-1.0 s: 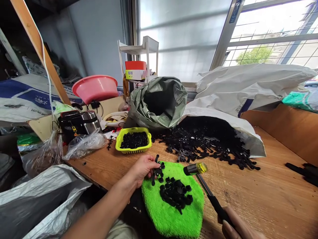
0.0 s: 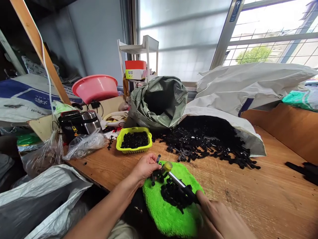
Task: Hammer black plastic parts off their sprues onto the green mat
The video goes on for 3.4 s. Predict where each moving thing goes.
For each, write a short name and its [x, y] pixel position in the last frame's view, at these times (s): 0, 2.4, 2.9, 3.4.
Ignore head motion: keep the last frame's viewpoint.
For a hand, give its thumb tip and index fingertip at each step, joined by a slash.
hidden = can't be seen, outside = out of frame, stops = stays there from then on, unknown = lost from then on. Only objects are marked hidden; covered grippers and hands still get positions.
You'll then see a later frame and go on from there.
small mallet with yellow and black head: [180, 184] [198, 184] hidden hidden
black plastic sprue with parts: [158, 173] [166, 165] stops
left hand: [163, 167]/[156, 162] [172, 167]/[159, 158] stops
right hand: [201, 207]/[195, 195] [226, 216]/[208, 202] unknown

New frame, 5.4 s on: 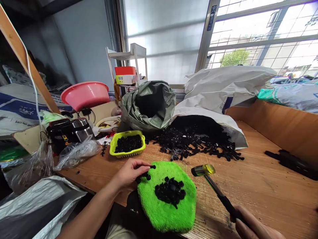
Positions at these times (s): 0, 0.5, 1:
black plastic sprue with parts: [148, 173] [159, 177] hidden
left hand: [151, 169]/[153, 168] [164, 173]/[165, 173] [163, 173]/[165, 174]

